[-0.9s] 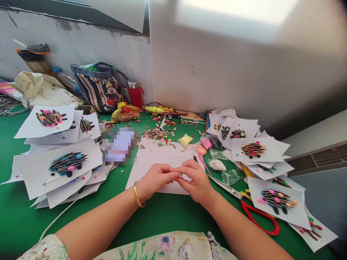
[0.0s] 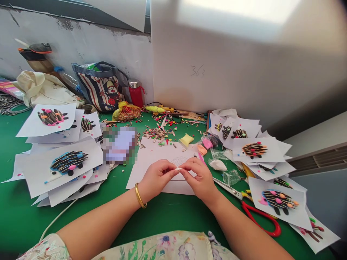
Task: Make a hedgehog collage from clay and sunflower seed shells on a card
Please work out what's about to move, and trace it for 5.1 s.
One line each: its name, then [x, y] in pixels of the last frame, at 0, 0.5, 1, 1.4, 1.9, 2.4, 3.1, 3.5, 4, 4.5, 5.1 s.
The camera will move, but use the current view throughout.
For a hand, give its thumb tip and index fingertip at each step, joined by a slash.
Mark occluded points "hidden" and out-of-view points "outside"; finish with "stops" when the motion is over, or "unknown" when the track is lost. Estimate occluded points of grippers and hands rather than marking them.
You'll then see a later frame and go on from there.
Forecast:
small piece of white clay: [178, 170] [178, 168] [179, 168] [178, 166] [178, 169] [176, 170] [171, 168] stops
left hand: [179, 170]/[177, 172] [178, 169]/[176, 171] [177, 170]/[177, 169] [173, 167]/[174, 166] [162, 178]/[167, 169] [163, 179]/[167, 175] [165, 181]/[172, 171] [166, 182]/[172, 171] [166, 182]/[172, 171] [166, 183]/[172, 171] [169, 183]/[170, 167]
right hand: [182, 169]/[179, 168] [180, 170]/[179, 171] [182, 167]/[180, 165] [184, 165]/[181, 164] [181, 167]/[180, 166] [179, 169]/[177, 169] [175, 164]/[172, 165] [179, 169]/[172, 165] [179, 171]/[170, 166] stops

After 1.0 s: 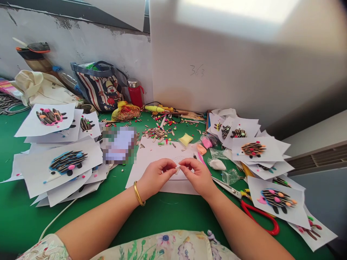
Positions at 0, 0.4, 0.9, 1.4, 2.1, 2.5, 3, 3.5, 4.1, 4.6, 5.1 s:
small piece of white clay: [178, 168] [177, 166] [177, 169] [176, 170] [170, 168] stops
left hand: [177, 169]/[177, 168] [173, 167]/[174, 165] [161, 178]/[166, 169] [162, 178]/[167, 175] [165, 181]/[171, 171] [165, 181]/[171, 171] [166, 182]/[172, 171] [165, 182]/[171, 171] [168, 183]/[170, 167] stops
right hand: [181, 166]/[179, 165] [183, 165]/[180, 163] [181, 166]/[179, 165] [178, 168]/[177, 169] [174, 164]/[171, 165] [179, 169]/[171, 164] [178, 170]/[169, 166] [180, 171]/[170, 167] [180, 171]/[172, 166] [179, 173]/[170, 167] [180, 174]/[170, 169]

